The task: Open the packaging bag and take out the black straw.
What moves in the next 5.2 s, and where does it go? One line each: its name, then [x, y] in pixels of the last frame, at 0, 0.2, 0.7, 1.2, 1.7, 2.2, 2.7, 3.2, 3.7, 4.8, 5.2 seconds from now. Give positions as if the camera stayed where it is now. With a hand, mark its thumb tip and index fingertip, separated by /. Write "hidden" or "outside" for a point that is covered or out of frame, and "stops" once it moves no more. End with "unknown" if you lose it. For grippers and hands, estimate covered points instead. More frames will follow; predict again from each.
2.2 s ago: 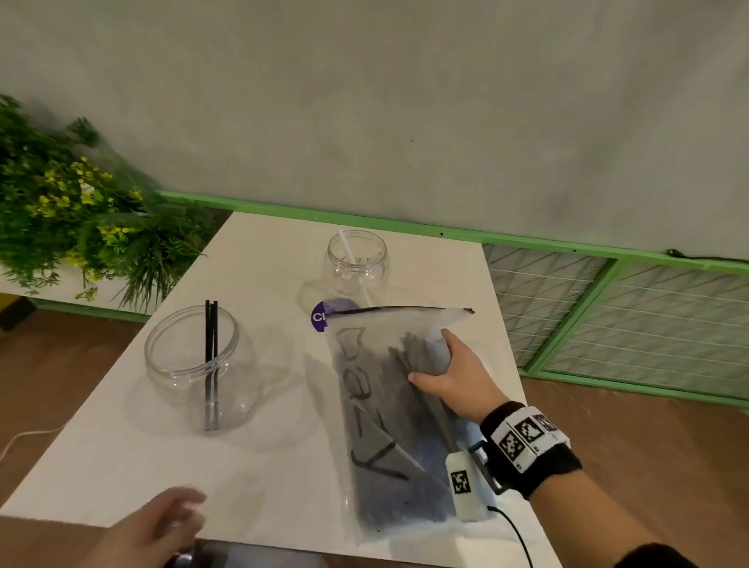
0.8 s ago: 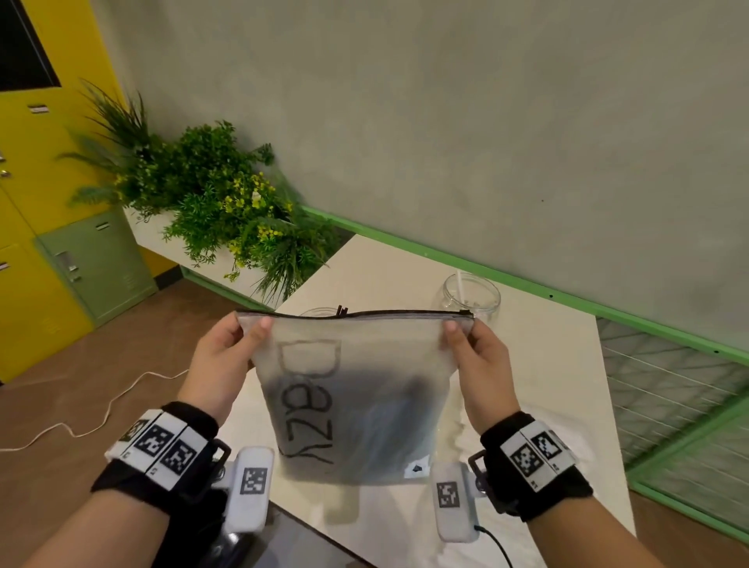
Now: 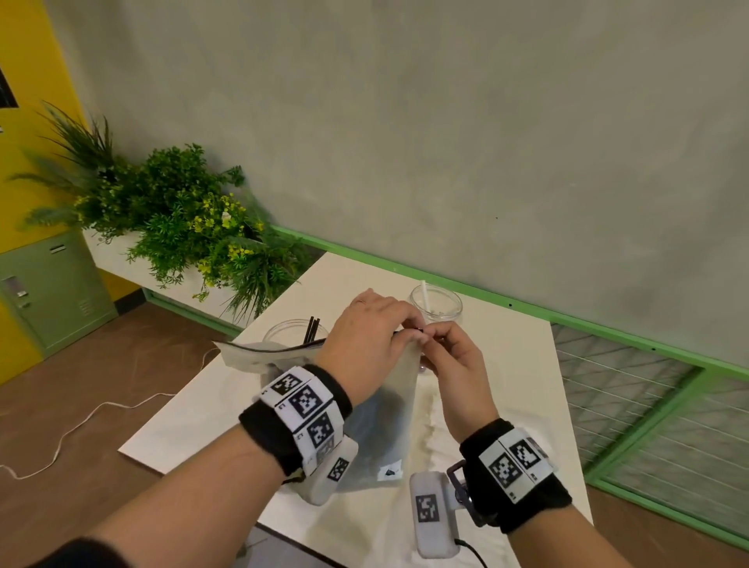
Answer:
translucent zip bag: [369, 422] [358, 408] [345, 406] [339, 408] [342, 418] [343, 426] [344, 425] [340, 438] [354, 429] [336, 455] [291, 434]
bundle of black straws: hidden hidden hidden hidden hidden hidden [307, 383] [326, 398] [336, 395] [335, 416] [294, 395]
left hand: [421, 329]/[419, 324] [375, 327]/[378, 320] [236, 330]/[243, 316] [282, 353]/[281, 356] [303, 345]/[305, 352] [311, 350]/[320, 342] [316, 400]/[297, 317] [308, 409]/[294, 321] [342, 404]/[337, 349] [328, 405]/[325, 378] [276, 376]/[272, 367]
right hand: [420, 337]/[418, 340] [442, 332]/[442, 332] [445, 329]/[445, 330] [400, 300]/[397, 303] [361, 380]/[338, 332] [367, 378]/[360, 368] [336, 378]/[362, 408] [397, 461]/[364, 410] [410, 392]/[374, 389] [341, 461]/[336, 387] [308, 424]/[317, 397]

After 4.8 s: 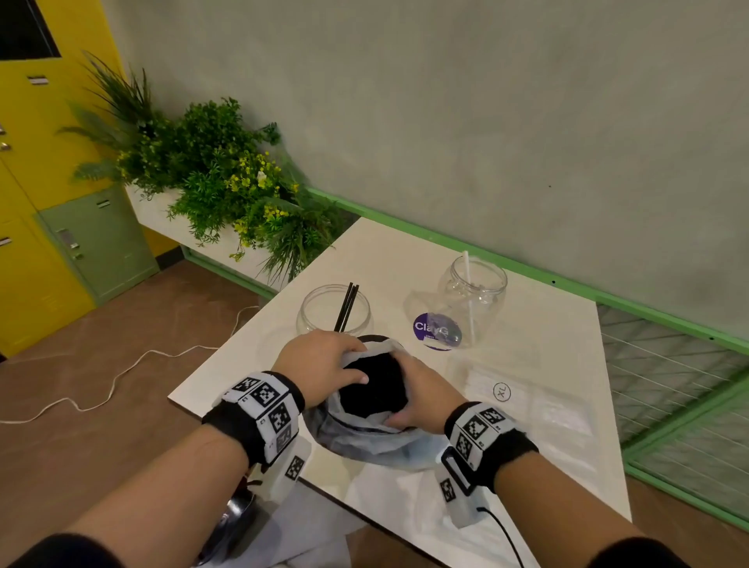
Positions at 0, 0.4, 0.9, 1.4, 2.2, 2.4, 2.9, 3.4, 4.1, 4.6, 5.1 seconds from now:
translucent zip bag: [374, 422] [331, 398] [314, 382] [324, 391] [311, 393] [316, 389] [320, 391] [322, 381] [324, 389] [325, 387] [318, 390]
bundle of black straws: [374, 384] [334, 360] [326, 352] [335, 359] [332, 354] [332, 349] [345, 351] [346, 342] [345, 354] [351, 361] [345, 367]
left hand: [369, 373]/[366, 347] [319, 341]/[314, 332] [306, 339]/[310, 319] [318, 376]/[328, 319] [317, 397]/[338, 320] [315, 370]/[335, 318] [325, 357]/[339, 321] [322, 345]/[330, 318] [324, 355]/[337, 327] [317, 337]/[338, 317] [301, 338]/[332, 341]
right hand: [379, 428]/[375, 355] [347, 389]/[356, 364] [358, 374]/[364, 359] [365, 378]/[370, 357] [331, 402]/[351, 360] [344, 390]/[349, 383] [326, 378]/[375, 334] [361, 348]/[366, 323] [359, 355]/[365, 342] [369, 371]/[357, 335] [341, 357]/[346, 351]

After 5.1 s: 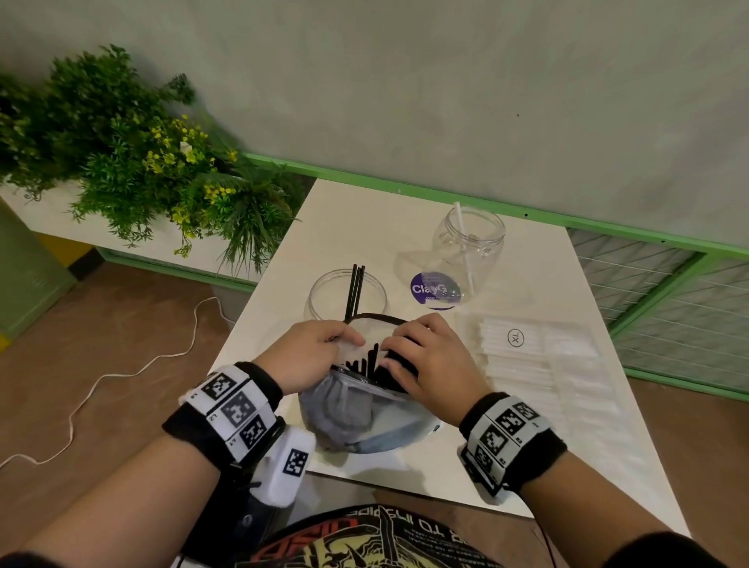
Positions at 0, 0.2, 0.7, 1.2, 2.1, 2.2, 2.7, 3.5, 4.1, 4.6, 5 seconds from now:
translucent zip bag: [367, 398] [368, 399] [376, 401] [383, 409] [374, 397] [373, 395] [380, 412] [382, 398] [377, 395] [385, 393] [388, 397]
bundle of black straws: [389, 365] [397, 368] [393, 361] [396, 360] [398, 360] [394, 360] [395, 365] [391, 350] [416, 330] [407, 334] [407, 339]
left hand: [330, 346]/[367, 341] [373, 362]/[353, 336] [354, 381]/[364, 354] [395, 378]/[383, 325] [345, 363]/[380, 334] [330, 365]/[368, 341] [384, 407]/[365, 326] [356, 369]/[359, 323] [360, 368]/[376, 317] [348, 366]/[375, 342] [382, 420]/[369, 347]
right hand: [383, 356]/[382, 346] [393, 352]/[393, 344] [398, 359]/[394, 328] [384, 378]/[377, 329] [381, 364]/[384, 348] [391, 351]/[392, 340] [398, 341]/[398, 313] [378, 345]/[384, 316] [389, 367]/[383, 354] [422, 348]/[418, 328] [406, 387]/[414, 353]

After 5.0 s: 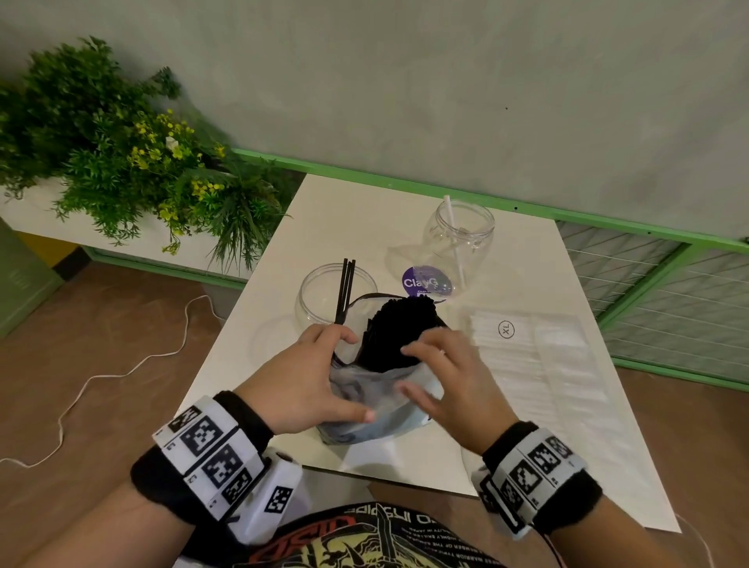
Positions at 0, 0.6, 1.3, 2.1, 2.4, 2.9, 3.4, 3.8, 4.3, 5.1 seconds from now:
bundle of black straws: [398, 331] [394, 324] [399, 320] [392, 327] [396, 333] [387, 334] [382, 341] [381, 331] [392, 324] [394, 329]
left hand: [374, 411]/[361, 340] [361, 383]/[362, 348] [367, 377]/[367, 332] [353, 353]/[344, 332] [346, 359]/[347, 333] [351, 369]/[362, 340] [349, 367]/[357, 328] [342, 363]/[348, 323] [347, 363]/[364, 327] [344, 353]/[350, 321]
right hand: [398, 379]/[405, 345] [402, 393]/[394, 382] [369, 367]/[383, 375] [393, 377]/[394, 381] [401, 371]/[412, 364] [386, 334]/[388, 320] [374, 326]/[365, 313] [382, 337]/[384, 333] [362, 382]/[377, 346] [419, 336]/[432, 288]

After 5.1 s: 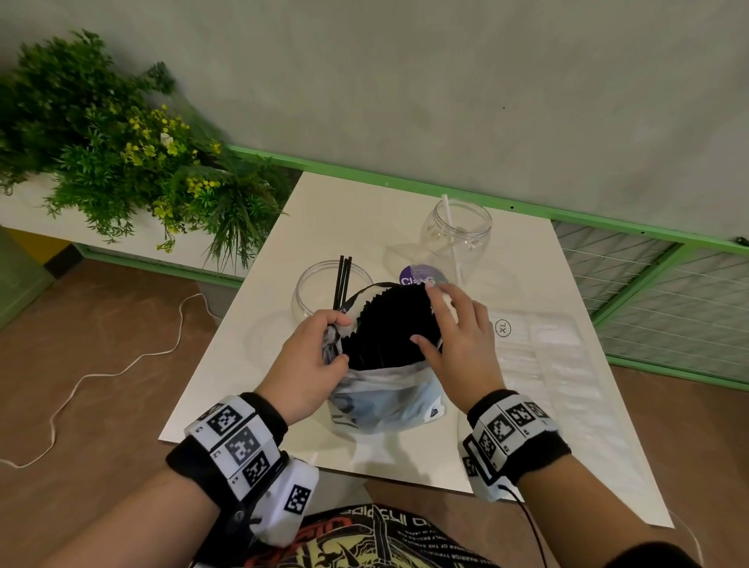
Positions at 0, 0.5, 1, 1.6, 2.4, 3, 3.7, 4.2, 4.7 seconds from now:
translucent zip bag: [386, 386] [371, 394] [372, 394] [373, 395] [388, 385] [389, 386] [384, 370] [387, 371] [384, 376]
bundle of black straws: [393, 328] [389, 321] [392, 325] [388, 320] [392, 322] [389, 327] [401, 313] [396, 314] [394, 314]
left hand: [343, 352]/[350, 320] [342, 364]/[357, 322] [349, 365]/[370, 324] [343, 362]/[362, 320] [336, 358]/[354, 321] [336, 368]/[375, 342] [329, 352]/[357, 320] [364, 379]/[367, 313] [348, 365]/[369, 318]
right hand: [418, 335]/[431, 287] [367, 375]/[374, 336] [380, 357]/[384, 326] [375, 361]/[367, 339] [412, 327]/[407, 309] [386, 347]/[384, 309] [422, 346]/[425, 339] [396, 371]/[396, 360] [392, 372]/[394, 343]

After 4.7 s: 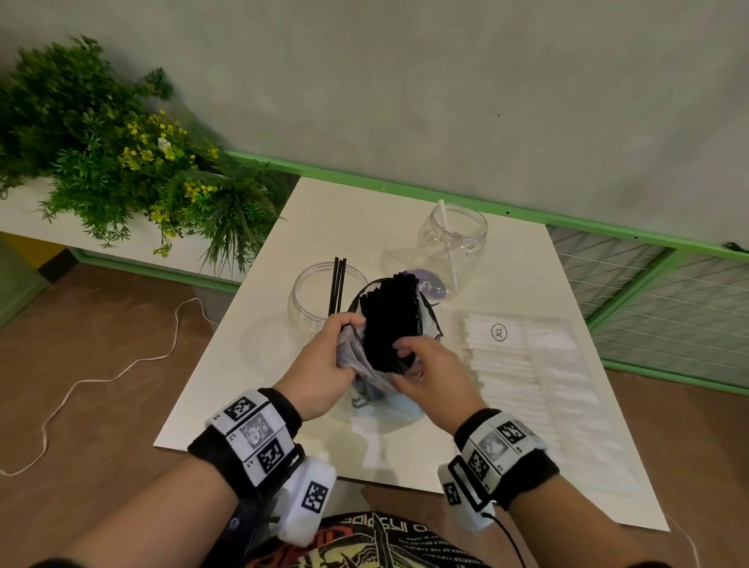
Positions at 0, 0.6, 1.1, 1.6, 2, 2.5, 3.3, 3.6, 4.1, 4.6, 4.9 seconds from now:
bundle of black straws: [391, 319] [393, 313] [387, 315] [394, 315] [393, 316] [398, 321] [385, 324] [380, 329] [390, 327] [398, 306] [397, 315]
left hand: [345, 369]/[366, 322] [379, 351]/[373, 319] [350, 353]/[364, 323] [342, 352]/[362, 326] [340, 349]/[362, 324] [337, 352]/[365, 325] [343, 355]/[366, 335] [349, 356]/[357, 334] [341, 356]/[371, 335] [336, 359]/[374, 334] [356, 364]/[373, 336]
right hand: [389, 376]/[391, 347] [377, 360]/[383, 345] [396, 334]/[404, 311] [422, 311]/[427, 292] [422, 320]/[415, 300] [436, 350]/[414, 301] [367, 348]/[367, 282] [369, 308]/[390, 297] [386, 304]/[405, 281] [361, 404]/[373, 354] [373, 396]/[383, 373]

